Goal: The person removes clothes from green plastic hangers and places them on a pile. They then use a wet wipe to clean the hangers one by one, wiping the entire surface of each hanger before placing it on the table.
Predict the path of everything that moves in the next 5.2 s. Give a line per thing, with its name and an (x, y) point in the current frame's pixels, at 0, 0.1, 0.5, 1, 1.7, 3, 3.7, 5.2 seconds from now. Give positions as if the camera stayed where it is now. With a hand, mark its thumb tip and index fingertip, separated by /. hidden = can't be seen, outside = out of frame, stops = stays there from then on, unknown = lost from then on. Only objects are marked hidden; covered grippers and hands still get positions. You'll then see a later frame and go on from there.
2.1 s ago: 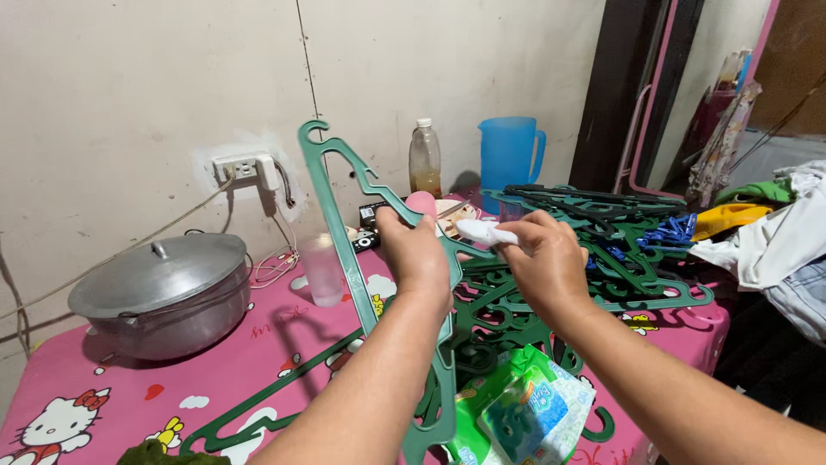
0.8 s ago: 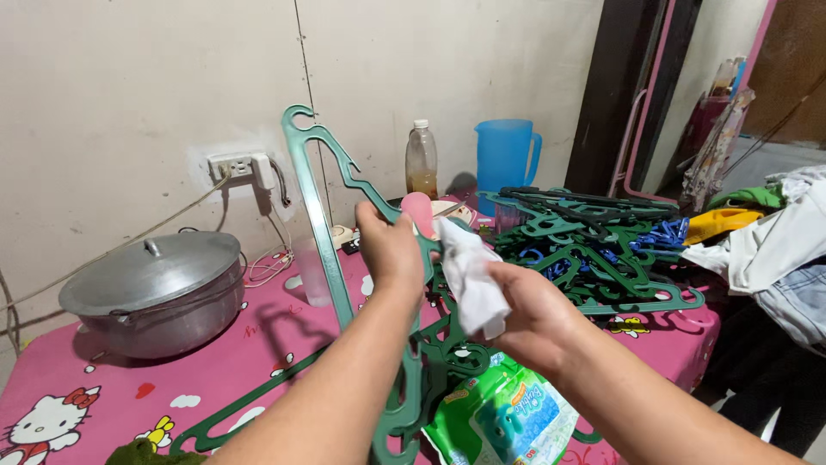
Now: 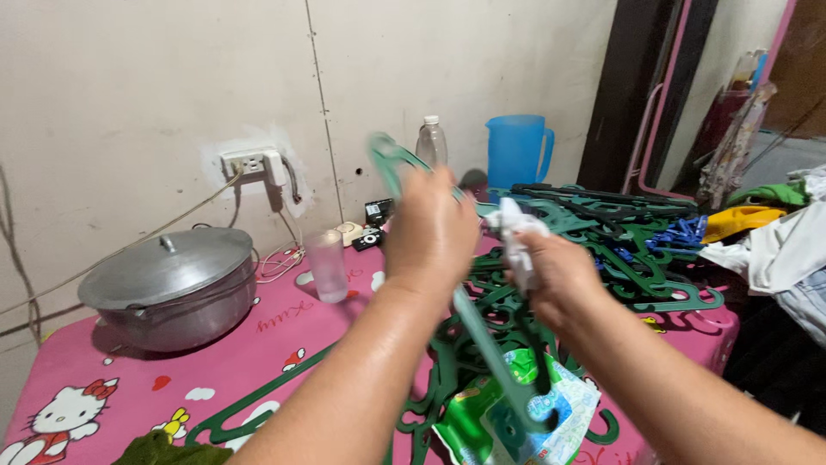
light green plastic hanger: (465, 307) (467, 283) (420, 304) (479, 306) (453, 307) (443, 286) (377, 199) (342, 138)
white wet wipe: (518, 240) (530, 241) (501, 265) (422, 162) (446, 182) (425, 171) (409, 204) (461, 213)
left hand: (465, 203)/(437, 178) (427, 178)/(378, 163) (350, 154)/(366, 164) (396, 168)/(405, 173) (396, 167)/(413, 172) (361, 111)/(413, 126) (237, 162)/(280, 145) (339, 121)/(339, 145)
right hand: (520, 232)/(511, 233) (526, 230)/(516, 228) (501, 258)/(494, 260) (429, 173)/(430, 162) (441, 190)/(452, 192) (424, 200)/(421, 182) (420, 234)/(420, 219) (459, 226)/(460, 204)

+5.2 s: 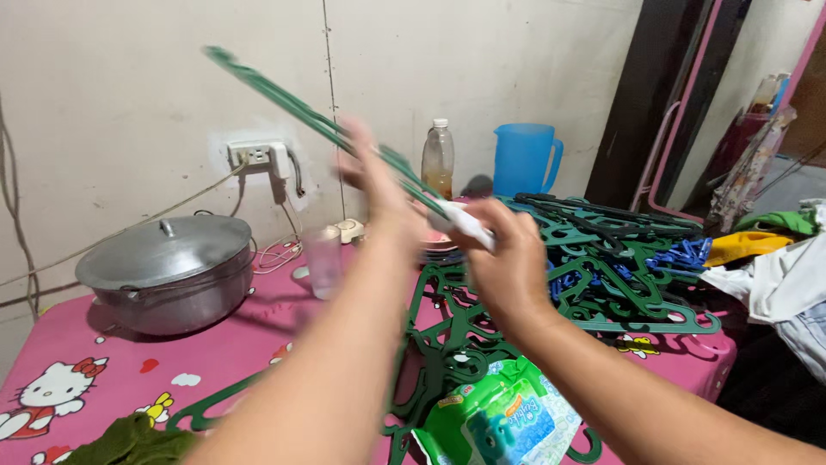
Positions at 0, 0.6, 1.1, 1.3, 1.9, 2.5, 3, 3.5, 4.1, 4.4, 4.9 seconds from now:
light green plastic hanger: (348, 142) (361, 142) (397, 132) (407, 128) (418, 122) (414, 137) (429, 151) (423, 162) (408, 155) (395, 154) (382, 151)
white wet wipe: (465, 222) (498, 213) (464, 191) (468, 174) (493, 146) (495, 183) (485, 205) (478, 192) (464, 203) (440, 206) (435, 208)
left hand: (346, 125)/(345, 148) (377, 139)/(424, 145) (395, 137)/(459, 149) (407, 136)/(476, 157) (422, 120)/(475, 134) (422, 139)/(472, 153) (436, 160)/(488, 181) (435, 173)/(454, 181) (407, 162)/(446, 183) (411, 153)/(465, 203) (394, 158)/(437, 193)
right hand: (462, 235)/(464, 213) (520, 215)/(517, 204) (477, 231)/(476, 212) (474, 204)/(467, 189) (487, 165)/(486, 173) (513, 162)/(488, 179) (491, 179)/(476, 202) (485, 173)/(472, 189) (477, 183)/(466, 194) (451, 190)/(436, 200) (441, 195)/(430, 206)

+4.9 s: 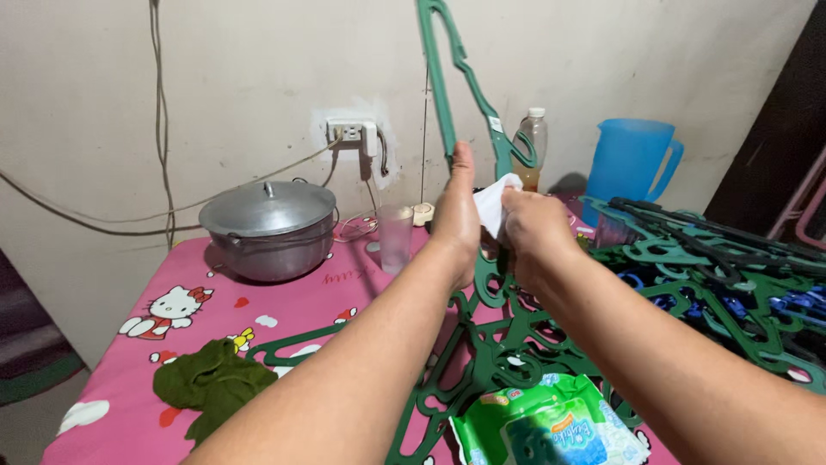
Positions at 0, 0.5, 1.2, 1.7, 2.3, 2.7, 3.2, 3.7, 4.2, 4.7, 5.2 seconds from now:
light green plastic hanger: (450, 139) (428, 135) (420, 95) (455, 78) (574, 177) (553, 176) (558, 271) (548, 208) (530, 212) (552, 210) (547, 220)
white wet wipe: (494, 204) (487, 211) (513, 213) (478, 239) (580, 127) (520, 225) (641, 158) (518, 240) (510, 213) (536, 192) (569, 162)
left hand: (459, 148)/(500, 189) (436, 148)/(479, 161) (417, 91)/(470, 113) (446, 84)/(468, 121) (496, 148)/(474, 130) (479, 159)/(458, 144) (480, 253)/(478, 227) (475, 193)/(474, 168) (492, 196)/(501, 173) (515, 221)/(523, 175) (533, 204)/(536, 167)
right hand: (503, 192)/(490, 202) (504, 194)/(491, 207) (517, 204)/(522, 201) (484, 220)/(488, 216) (598, 110)/(589, 121) (535, 207)/(532, 213) (659, 150)/(652, 155) (535, 223)/(526, 231) (514, 200)/(512, 209) (545, 178)/(536, 188) (582, 130)/(567, 151)

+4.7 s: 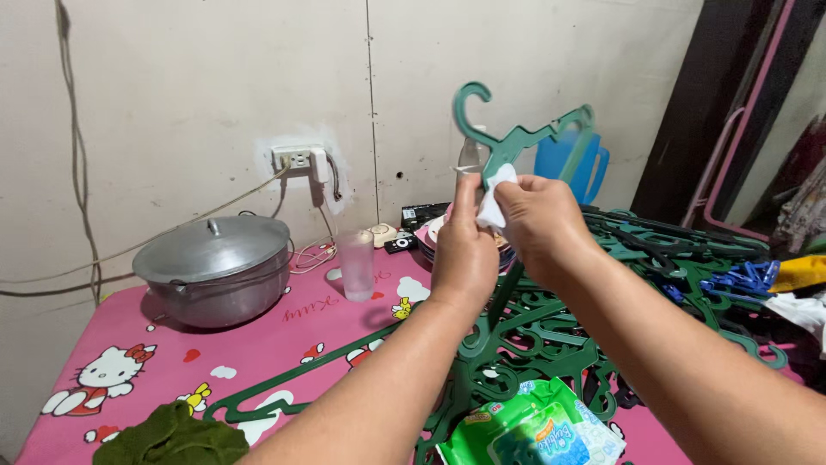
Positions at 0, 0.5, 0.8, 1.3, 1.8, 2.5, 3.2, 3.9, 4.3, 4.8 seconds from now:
light green plastic hanger: (516, 213) (514, 224) (511, 240) (513, 252) (529, 219) (494, 226) (489, 241) (521, 301) (503, 293) (471, 295)
white wet wipe: (497, 198) (522, 166) (507, 183) (544, 185) (504, 195) (526, 210) (488, 229) (562, 219) (526, 255) (579, 216)
left hand: (483, 228)/(483, 183) (499, 210)/(495, 175) (490, 212)/(489, 172) (469, 216)/(465, 188) (490, 195)/(488, 171) (430, 198)/(429, 188) (432, 221)/(421, 210) (460, 267)/(458, 249) (445, 263)/(438, 243) (416, 263)/(412, 242)
right hand: (504, 183)/(497, 194) (529, 136)/(519, 156) (517, 158)/(506, 178) (550, 183)/(527, 179) (500, 173)/(492, 186) (539, 193)/(532, 203) (495, 216)/(489, 226) (568, 203)/(564, 215) (536, 237)/(533, 244) (587, 199)/(582, 205)

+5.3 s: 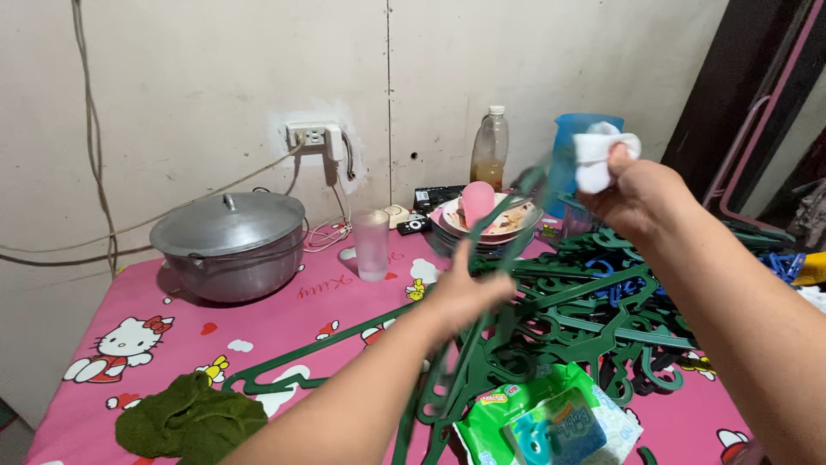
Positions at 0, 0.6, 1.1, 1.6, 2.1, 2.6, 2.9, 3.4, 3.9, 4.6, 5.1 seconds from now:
light green plastic hanger: (497, 271) (443, 202) (442, 202) (463, 227) (486, 244) (490, 248) (417, 220) (329, 224) (285, 338) (315, 373) (374, 386)
white wet wipe: (600, 156) (547, 187) (545, 183) (527, 161) (532, 167) (537, 170) (565, 175) (456, 305) (477, 385) (467, 380) (443, 327)
dark green plastic hanger: (348, 332) (348, 332) (348, 332) (348, 332) (348, 332) (348, 332) (348, 332) (348, 332) (420, 333) (433, 311) (435, 240)
olive green cloth: (190, 418) (190, 418) (190, 418) (190, 418) (190, 418) (190, 418) (190, 418) (190, 418) (190, 418) (190, 418) (224, 441)
left hand: (517, 282)/(481, 242) (455, 178)/(521, 192) (455, 184)/(534, 206) (492, 211)/(546, 244) (522, 244)/(545, 267) (521, 246)/(547, 270) (439, 214)/(467, 232) (363, 220)/(393, 222) (303, 335)/(328, 335) (344, 385)/(370, 367) (333, 422)/(283, 385)
right hand: (613, 146)/(598, 147) (559, 184)/(561, 174) (547, 176)/(556, 165) (540, 133)/(536, 161) (548, 140)/(543, 167) (553, 139)/(542, 163) (580, 153)/(573, 161) (451, 288)/(446, 284) (468, 369)/(439, 357) (451, 370)/(461, 339) (441, 297)/(438, 296)

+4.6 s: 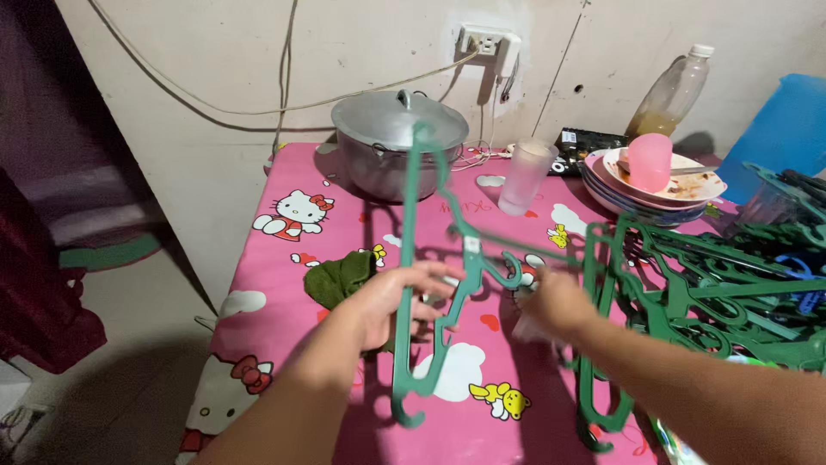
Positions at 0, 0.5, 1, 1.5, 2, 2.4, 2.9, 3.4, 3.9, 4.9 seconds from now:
light green plastic hanger: (408, 265) (457, 296) stops
white wet wipe: (532, 323) (530, 268) (521, 277) (559, 213) (631, 212) (696, 195) (738, 203) outside (699, 118) (698, 148)
dark green plastic hanger: (529, 249) (566, 169) (551, 164) (514, 157) outside hidden hidden hidden outside outside
olive green cloth: (343, 284) (370, 301) (361, 239) (346, 181) stops
left hand: (432, 285)/(455, 278) (406, 311)/(368, 264) (379, 228)/(356, 194) (527, 213)/(530, 221) (621, 215)/(628, 201) (672, 197)/(667, 203) (656, 204)/(660, 212) (671, 144)/(666, 186) (680, 75)/(720, 115) (660, 54)/(674, 84)
right hand: (521, 309)/(538, 285) (539, 239)/(535, 237) (530, 247)/(526, 246) (556, 249)/(543, 237) (637, 193)/(631, 175) (729, 187)/(713, 166) (750, 183)/(734, 168) outside (711, 92)/(728, 88) (718, 131)/(735, 128)

